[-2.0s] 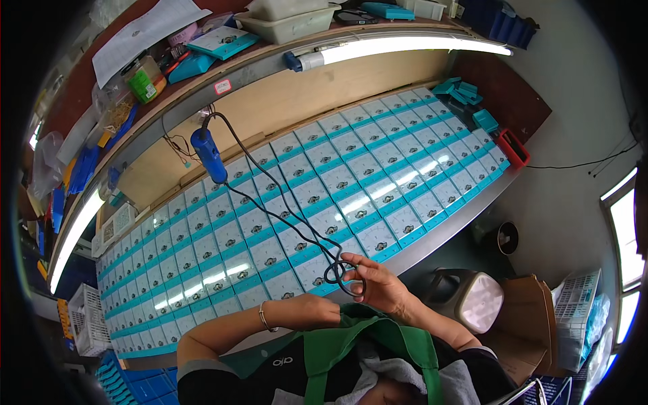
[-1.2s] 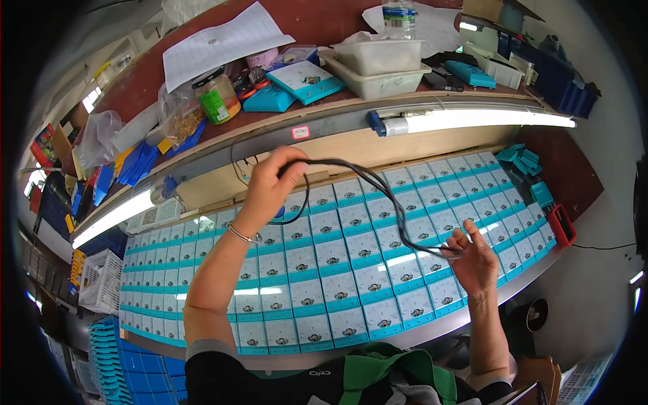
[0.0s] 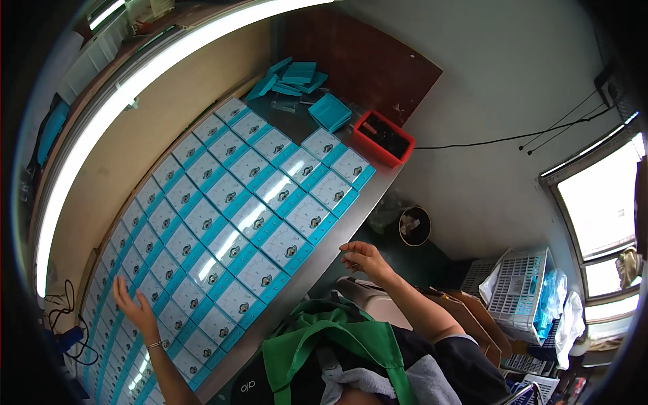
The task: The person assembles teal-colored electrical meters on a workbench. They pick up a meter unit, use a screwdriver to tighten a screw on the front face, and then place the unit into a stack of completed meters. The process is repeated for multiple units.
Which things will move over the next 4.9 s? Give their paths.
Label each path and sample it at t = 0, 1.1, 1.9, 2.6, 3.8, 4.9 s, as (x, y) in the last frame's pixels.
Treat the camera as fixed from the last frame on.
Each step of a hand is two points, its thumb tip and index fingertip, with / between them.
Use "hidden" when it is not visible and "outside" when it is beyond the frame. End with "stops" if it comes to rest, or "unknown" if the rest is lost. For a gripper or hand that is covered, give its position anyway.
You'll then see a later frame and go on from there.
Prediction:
red-handled screwdriver: (371, 129) (379, 119) (368, 106) (344, 119) (335, 117) (333, 119)
left hand: (133, 291)/(119, 275) (348, 199)/(333, 169) (323, 166)/(311, 142) (321, 173)/(305, 145) unknown
right hand: (347, 254)/(341, 249) (379, 138)/(376, 127) (361, 127)/(357, 120) (339, 142)/(336, 136) (334, 146)/(333, 140) (331, 146)/(328, 141)

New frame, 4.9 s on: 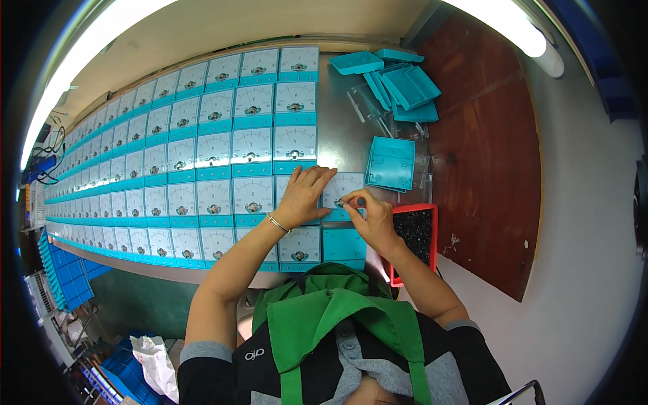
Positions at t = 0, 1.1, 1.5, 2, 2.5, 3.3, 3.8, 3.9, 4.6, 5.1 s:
red-handled screwdriver: (355, 202) (352, 246) hidden hidden hidden hidden hidden hidden hidden hidden
teal meter 3: (300, 249) (302, 248) (324, 262) (308, 312) (312, 312) (313, 312) (282, 310) (282, 323) (287, 298) (277, 265)
teal meter back cover 1: hidden hidden (334, 283) (351, 263) (351, 272) (351, 272) (355, 249) (351, 247) (308, 300) (284, 272)
left hand: (325, 211)/(335, 171) (295, 261)/(302, 229) (317, 286)/(315, 240) (301, 321)/(311, 280) (301, 326)/(312, 289) (302, 326)/(315, 288) (276, 326)/(285, 271) (273, 329)/(287, 271) (288, 293)/(290, 240) (297, 285)/(282, 230)
right hand: (345, 206)/(349, 199) (347, 245)/(348, 240) (358, 246)/(330, 241) (336, 281)/(344, 254) (321, 315)/(314, 303) (322, 316)/(312, 303) (351, 264)/(362, 228) (351, 265)/(363, 227) (324, 295)/(317, 260) (287, 293)/(313, 244)

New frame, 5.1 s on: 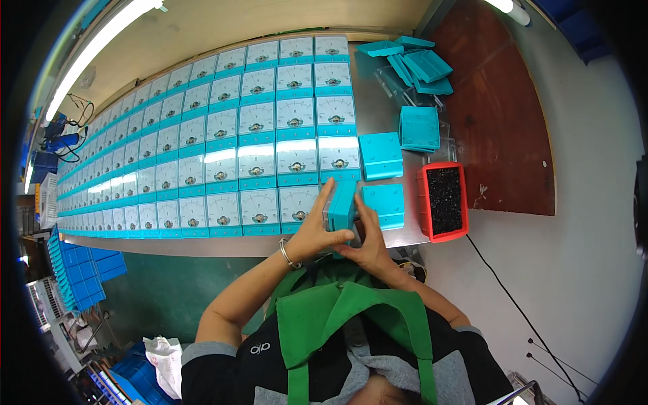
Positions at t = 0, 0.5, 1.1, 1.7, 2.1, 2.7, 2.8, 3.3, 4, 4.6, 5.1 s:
red-handled screwdriver: hidden (398, 182) (370, 169) (373, 166) (363, 171) (343, 184) (349, 173) (361, 162) (395, 144) (366, 117) (411, 102)
teal meter 3: (333, 208) (352, 208) (345, 205) stops
left hand: (350, 232)/(332, 183) (339, 210)/(338, 188) (337, 227)/(346, 205) (327, 179)/(333, 141) (327, 180)/(331, 138) unknown
right hand: (336, 247)/(362, 195) (391, 179)/(389, 172) (361, 174)/(363, 165) (366, 169)/(370, 162) (356, 173)/(361, 163) (342, 184)/(334, 174) (346, 178)/(341, 168) (351, 167)/(355, 158) (385, 146)/(389, 137) (357, 120)/(361, 110) (403, 101)/(409, 96)

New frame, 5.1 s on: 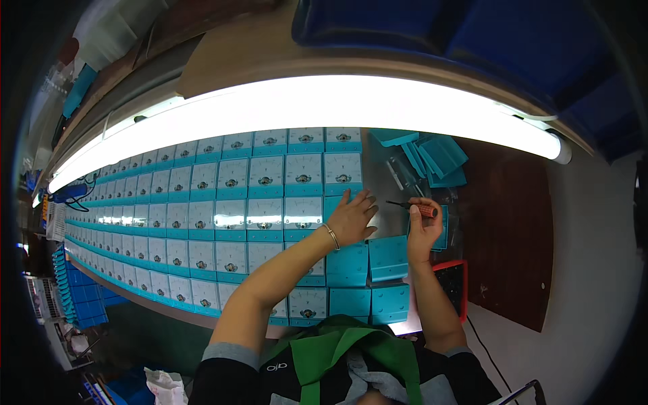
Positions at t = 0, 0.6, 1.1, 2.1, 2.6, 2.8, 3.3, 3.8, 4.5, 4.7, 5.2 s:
red-handled screwdriver: (419, 209) (402, 190) (407, 201) (417, 223) (410, 231) (411, 240) (395, 242) (408, 246) (381, 256) (367, 263) (358, 261)
teal meter 8: (306, 140) hidden hidden hidden hidden hidden hidden (306, 132) (347, 245) stops
left hand: (368, 231)/(378, 206) (345, 188)/(344, 169) unknown
right hand: (411, 208)/(418, 201) (387, 188)/(396, 180) (412, 204)/(422, 195) (409, 224)/(418, 214) (400, 232)/(408, 222) (401, 243)/(408, 233) (387, 244)/(394, 235) (397, 249)/(407, 238) (371, 258)/(376, 248) (358, 266)/(360, 256) (346, 262)/(359, 259)

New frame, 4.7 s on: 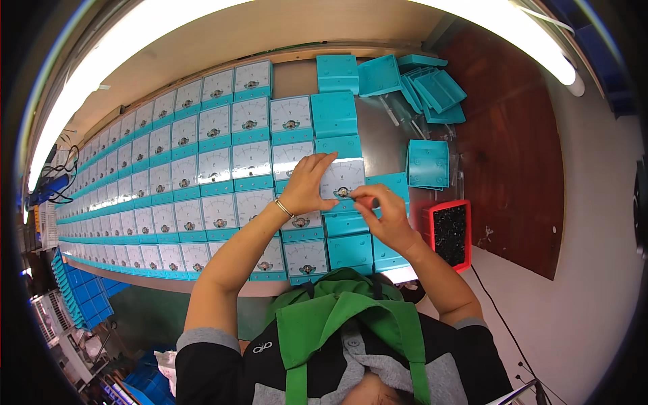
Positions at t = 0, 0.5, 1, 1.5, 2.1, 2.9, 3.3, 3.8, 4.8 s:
red-handled screwdriver: (367, 200) (356, 199) (345, 203) (349, 205) (356, 188) (381, 187) (373, 190) (367, 184) hidden
teal meter 8: (342, 183) (343, 184) (344, 184) (342, 184) (343, 184) (343, 184) (341, 183) (343, 182) (325, 267)
left hand: (332, 202)/(335, 154) (339, 205)/(336, 155) (335, 202)/(336, 155) (339, 205)/(335, 154) (334, 202)/(336, 154) (332, 202)/(334, 156) (331, 201)/(333, 156) (334, 200)/(334, 153) (314, 295)/(300, 230)
right hand: (356, 205)/(358, 194) (343, 201)/(357, 197) (339, 210)/(337, 197) (333, 204)/(350, 198) (347, 195)/(347, 182) (369, 190)/(372, 176) (362, 194)/(365, 182) (356, 191)/(358, 182) (339, 277)/(340, 250)

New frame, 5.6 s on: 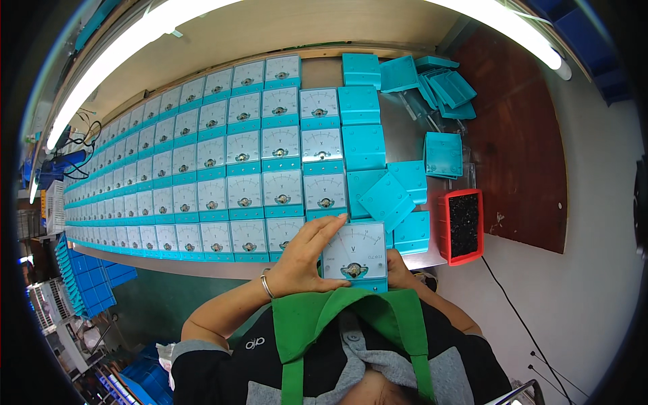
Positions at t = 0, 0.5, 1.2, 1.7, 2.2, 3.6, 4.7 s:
teal meter 8: (355, 256) (330, 256) (335, 214) (336, 207) (314, 75) (322, 68) (322, 68)
teal meter back cover 2: (387, 200) (384, 194) (359, 213) (339, 203) (313, 74) (322, 68) (322, 68)
left hand: (344, 283)/(343, 214) (329, 257)/(339, 210) (339, 215)/(332, 172) (322, 209)/(311, 181) (301, 70)/(293, 56) (324, 120)/(337, 92) (362, 137)/(357, 114)
right hand: (360, 279)/(353, 263) (378, 228)/(393, 186) (368, 246)/(356, 203) (350, 211)/(359, 183) (358, 177)/(361, 166) (349, 210)/(346, 202) (348, 207)/(331, 178)

